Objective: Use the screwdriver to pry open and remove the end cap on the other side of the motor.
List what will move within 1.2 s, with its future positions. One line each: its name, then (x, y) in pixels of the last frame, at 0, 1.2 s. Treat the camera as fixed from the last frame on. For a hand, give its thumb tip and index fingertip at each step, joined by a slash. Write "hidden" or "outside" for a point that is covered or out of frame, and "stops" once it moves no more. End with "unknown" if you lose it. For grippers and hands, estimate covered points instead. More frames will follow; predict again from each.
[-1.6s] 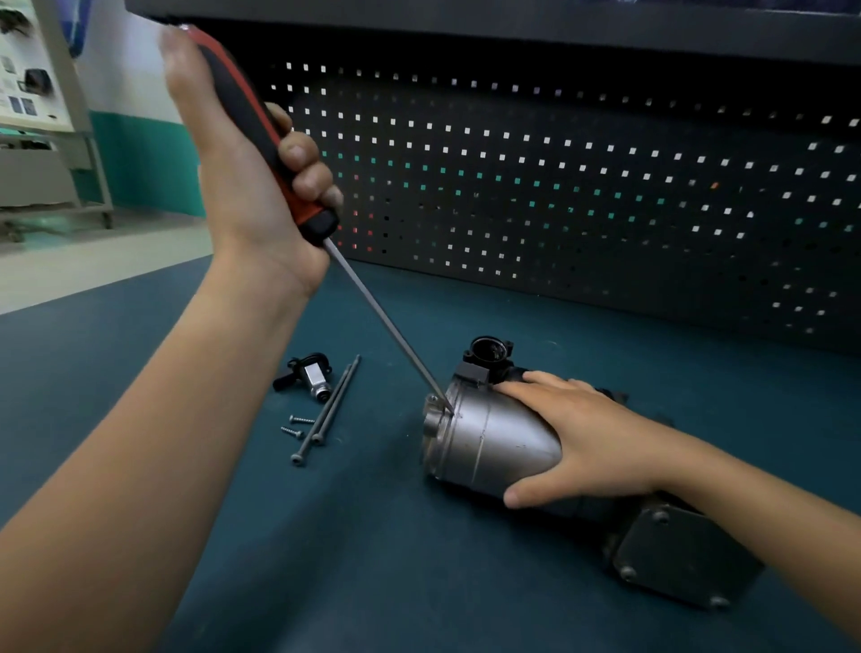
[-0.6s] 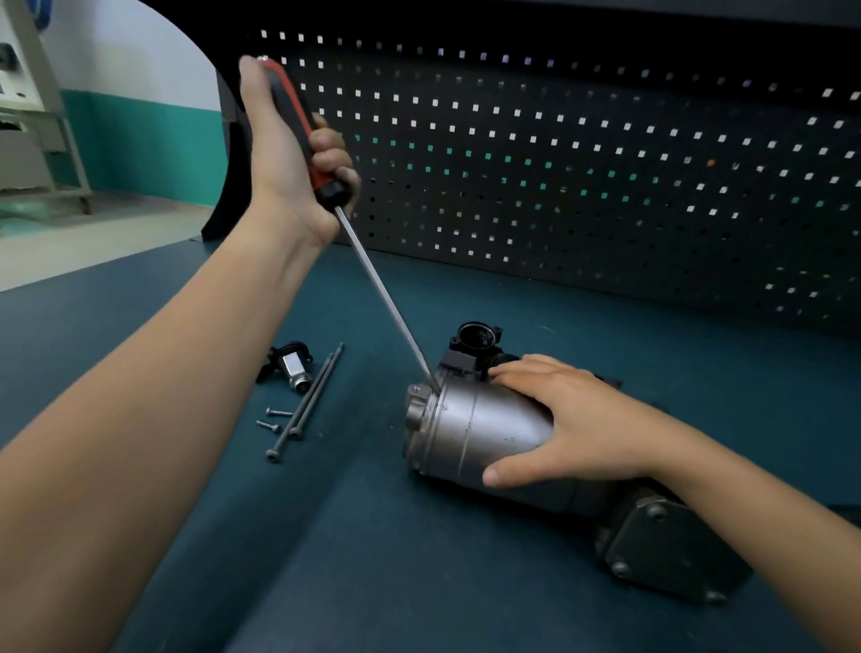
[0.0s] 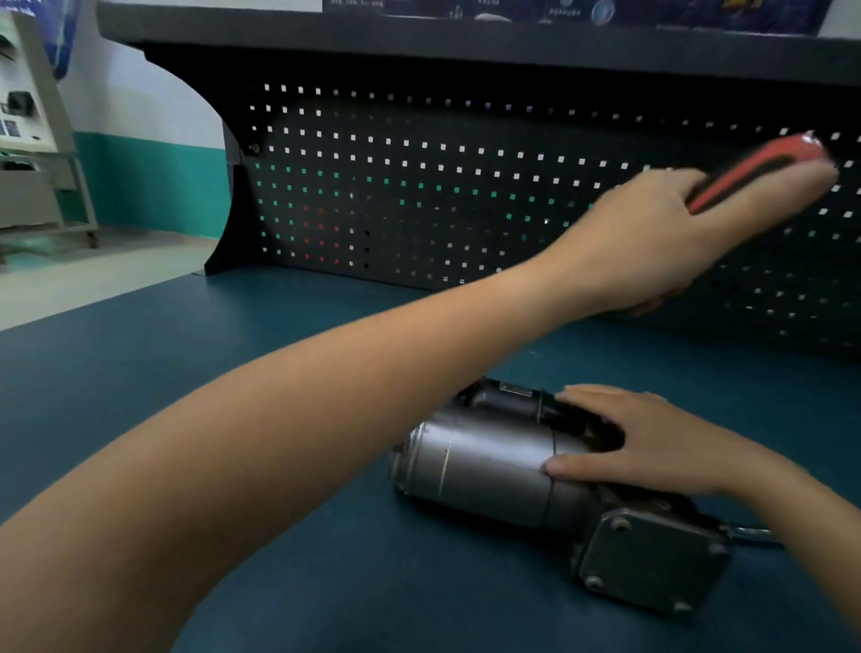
red and black flathead screwdriver: (700, 205) (399, 210)
left hand: (788, 179)/(698, 232) (383, 67)/(411, 132)
right hand: (554, 464)/(532, 382) (479, 495)/(473, 401)

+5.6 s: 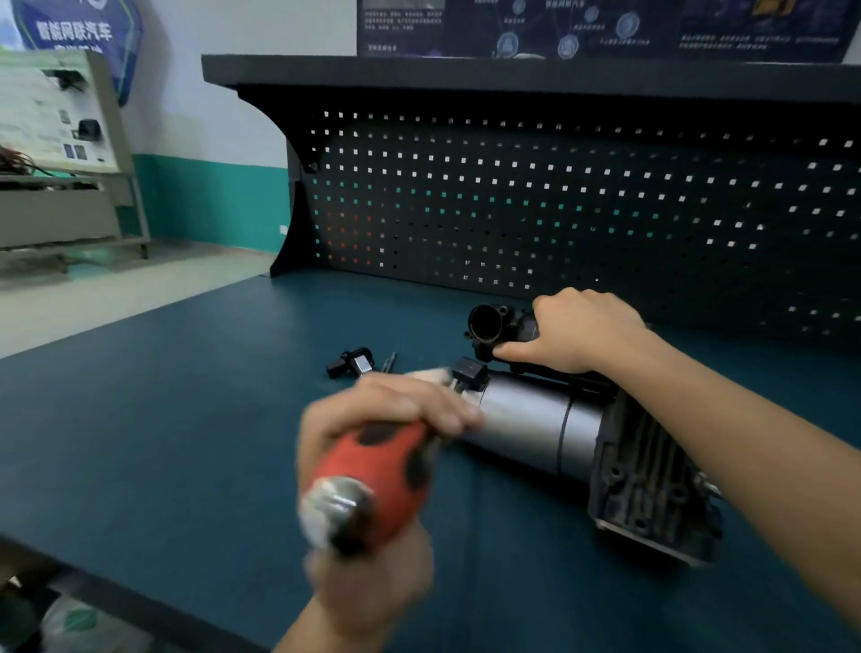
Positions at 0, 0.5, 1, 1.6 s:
red and black flathead screwdriver: hidden hidden (353, 406) (315, 355)

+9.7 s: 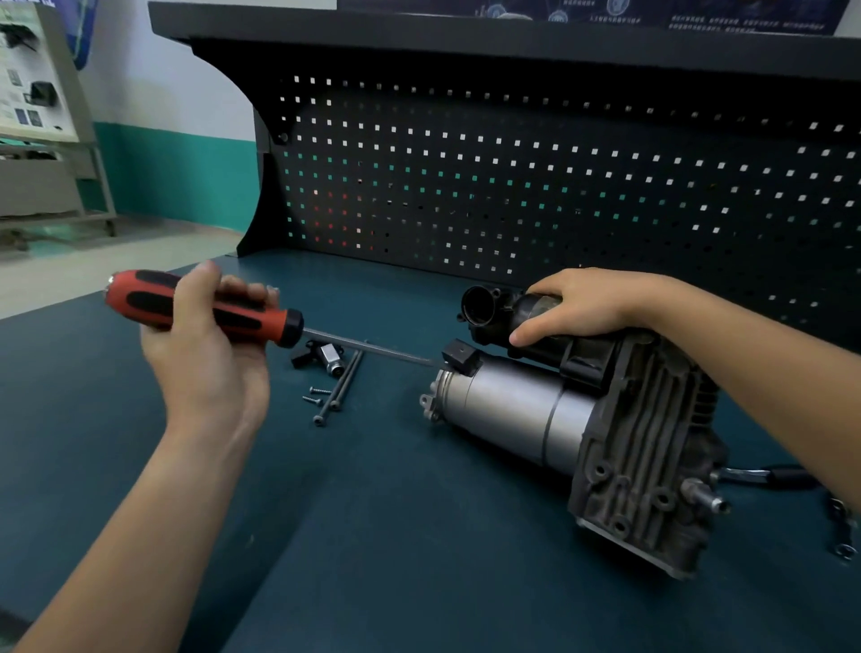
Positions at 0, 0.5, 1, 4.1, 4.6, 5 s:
red and black flathead screwdriver: (282, 327) (332, 362) (394, 367) hidden hidden hidden
left hand: (216, 266)/(209, 283) (283, 314)/(248, 311) (361, 303)/(322, 304) unknown
right hand: (502, 334)/(514, 303) (495, 317)/(514, 292) (504, 318)/(523, 291) unknown

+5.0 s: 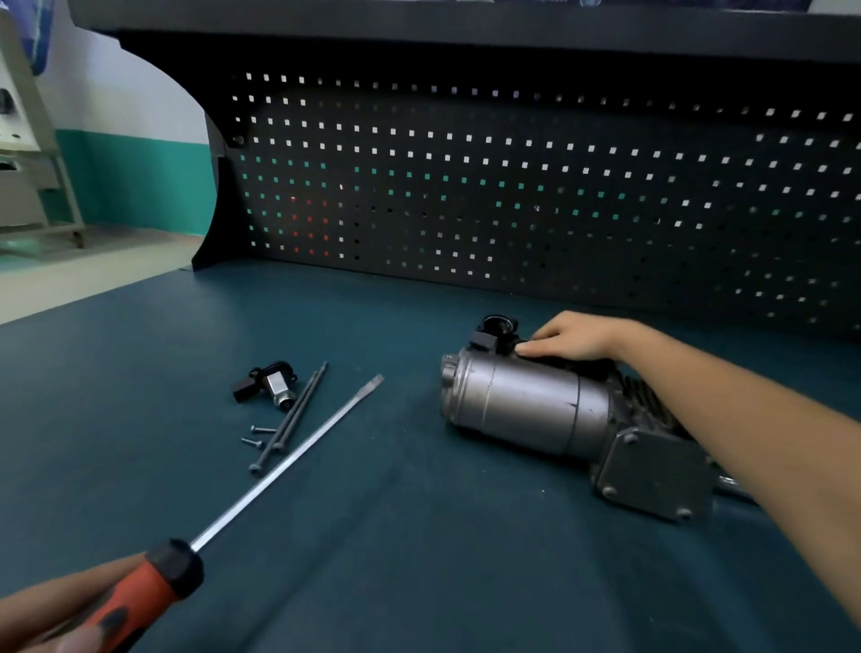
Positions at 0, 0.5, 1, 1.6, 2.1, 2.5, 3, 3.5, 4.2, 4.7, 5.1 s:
red and black flathead screwdriver: hidden hidden hidden (133, 423) outside (128, 545) outside (264, 495) (386, 412) (319, 406) (238, 352)
silver and black compressor motor assembly: hidden hidden hidden (496, 555) (452, 620) (487, 595) (482, 612) (511, 581) (560, 494) (543, 529) (501, 554)

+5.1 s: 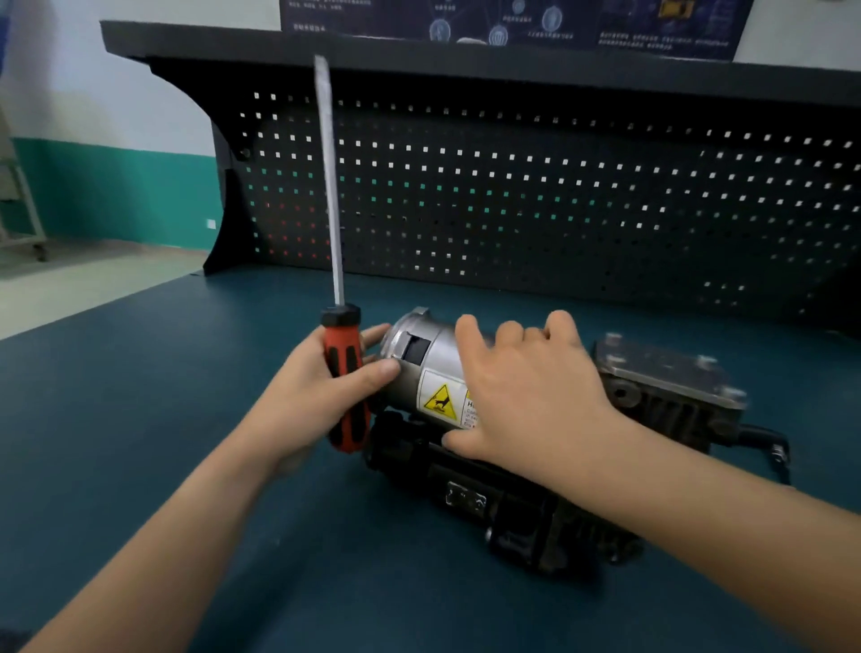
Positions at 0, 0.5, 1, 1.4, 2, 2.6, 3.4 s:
red and black flathead screwdriver: (340, 318) (333, 325) (328, 338) (351, 321) (341, 301) (334, 311) (297, 408)
silver and black compressor motor assembly: (538, 444) (539, 444) (544, 451) (540, 430) (549, 392) (529, 387) (561, 382)
left hand: (391, 371)/(402, 336) (406, 373)/(369, 390) (384, 372)/(364, 394) (407, 348)/(381, 365) (390, 315)/(375, 336) (382, 313)/(368, 340) (263, 459)/(285, 429)
right hand: (438, 419)/(468, 299) (446, 442)/(485, 284) (635, 470)/(626, 370) (629, 415)/(614, 315) (628, 430)/(659, 311) (589, 401)/(640, 260) (603, 396)/(621, 299)

